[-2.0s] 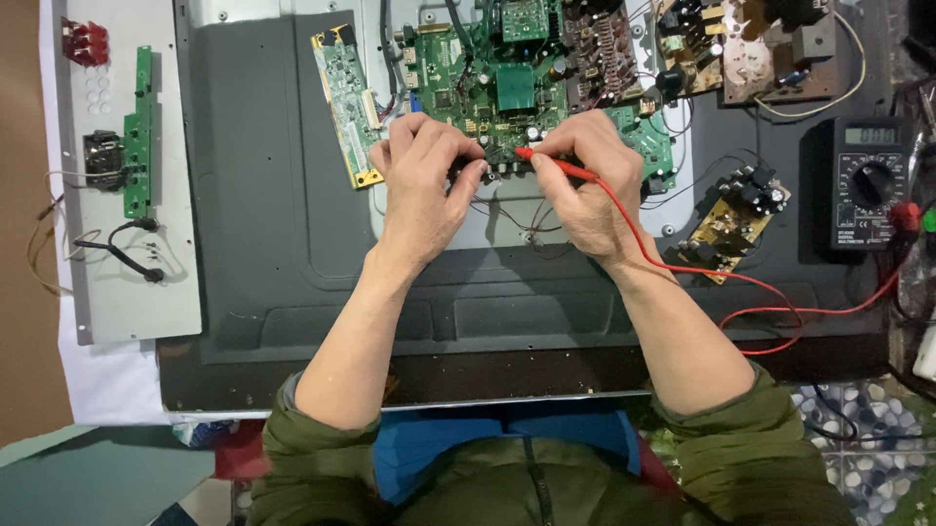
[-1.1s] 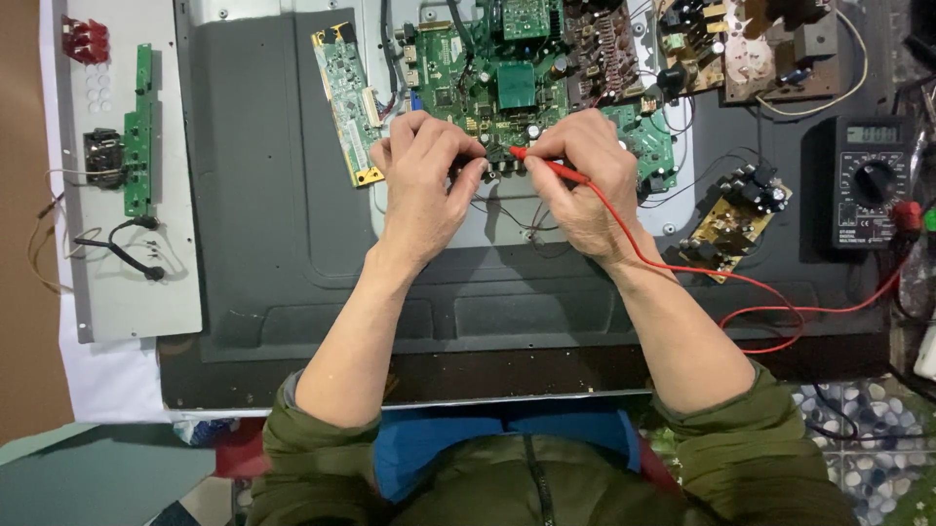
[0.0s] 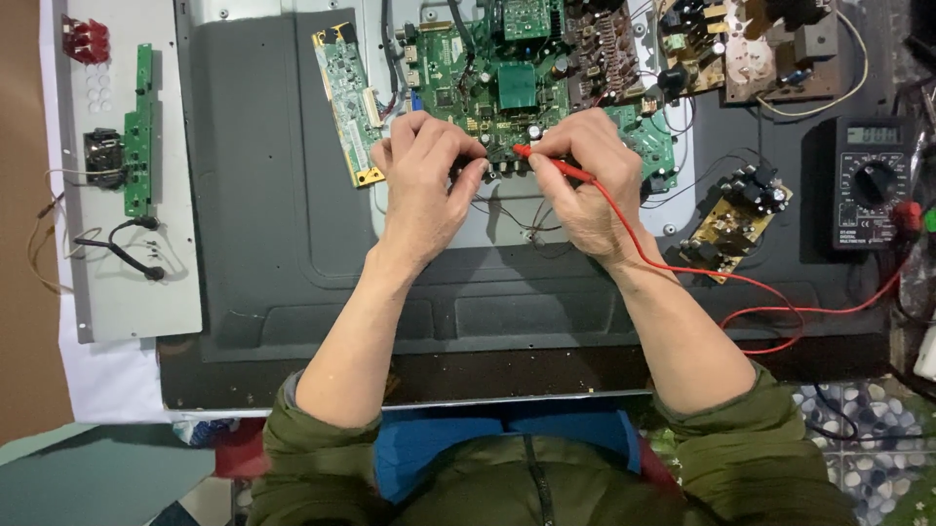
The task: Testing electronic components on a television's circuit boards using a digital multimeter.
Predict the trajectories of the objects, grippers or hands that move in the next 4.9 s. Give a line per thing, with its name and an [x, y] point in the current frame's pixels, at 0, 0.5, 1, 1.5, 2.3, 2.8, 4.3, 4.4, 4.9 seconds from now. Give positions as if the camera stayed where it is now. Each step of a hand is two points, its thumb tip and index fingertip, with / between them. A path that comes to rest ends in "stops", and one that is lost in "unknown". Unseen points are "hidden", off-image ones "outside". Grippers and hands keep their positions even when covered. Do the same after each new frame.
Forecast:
left hand: [485, 157]/[481, 155] [486, 158]/[480, 155] [485, 157]/[481, 155] [548, 326]/[591, 333] outside outside outside/[626, 496] outside/[633, 499] [580, 500]/[631, 463]

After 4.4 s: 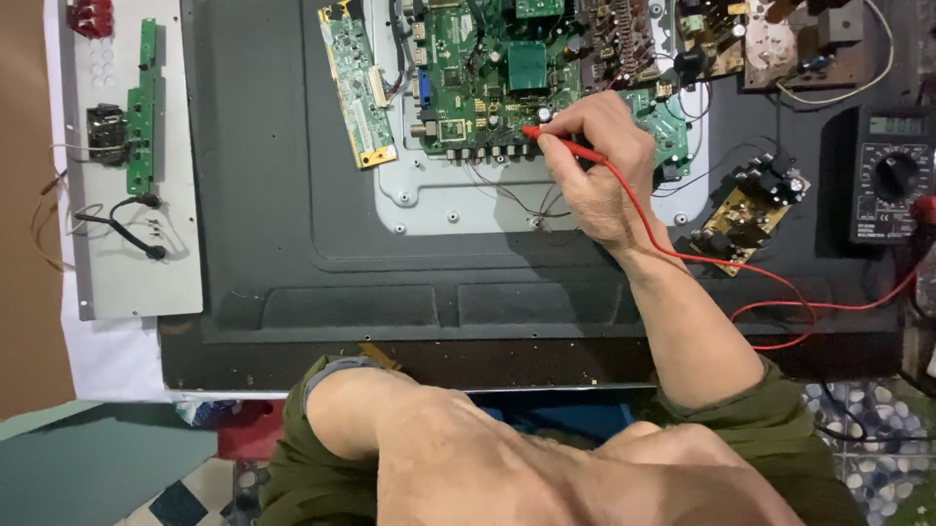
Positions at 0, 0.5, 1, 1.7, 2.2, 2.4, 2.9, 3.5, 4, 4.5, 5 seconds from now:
left hand: [589, 524]/[640, 490] [585, 489]/[638, 453] [467, 112]/[471, 101] [495, 133]/[488, 134] [490, 131]/[480, 131] stops
right hand: [546, 132]/[547, 144] [547, 132]/[548, 145] [558, 121]/[557, 118] [549, 123]/[547, 123] stops

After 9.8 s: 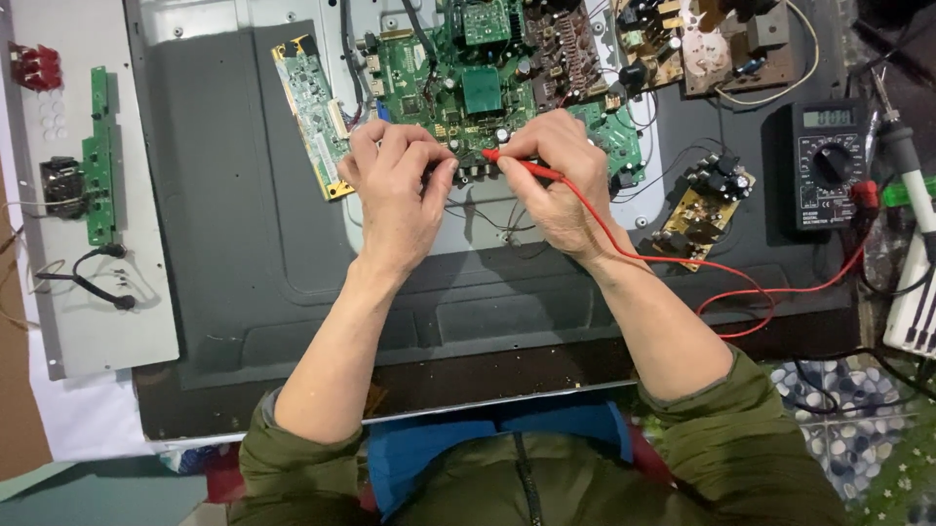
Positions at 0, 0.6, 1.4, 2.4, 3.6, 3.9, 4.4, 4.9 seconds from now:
red multimeter probe: [526, 165] [527, 165] [527, 165] [545, 147] [536, 158] stops
left hand: [452, 153]/[448, 162] [452, 154]/[448, 161] [453, 155]/[448, 162] [462, 163]/[450, 160] [471, 180]/[455, 159] stops
right hand: [499, 155]/[500, 161] [502, 156]/[502, 160] [503, 154]/[503, 158] [523, 149]/[523, 137] [509, 149]/[511, 152] stops

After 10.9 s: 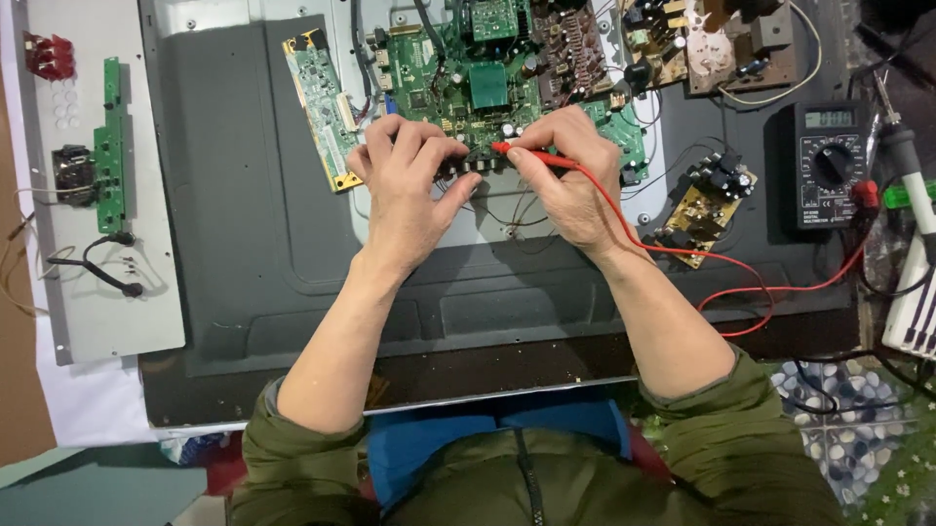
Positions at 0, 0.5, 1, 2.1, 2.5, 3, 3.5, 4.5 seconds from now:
left hand: [477, 173]/[460, 155] [475, 173]/[460, 155] [475, 174]/[460, 155] [476, 172]/[461, 155] [475, 172]/[460, 155] [477, 170]/[460, 154] [460, 152]/[449, 152] [462, 173]/[446, 159]

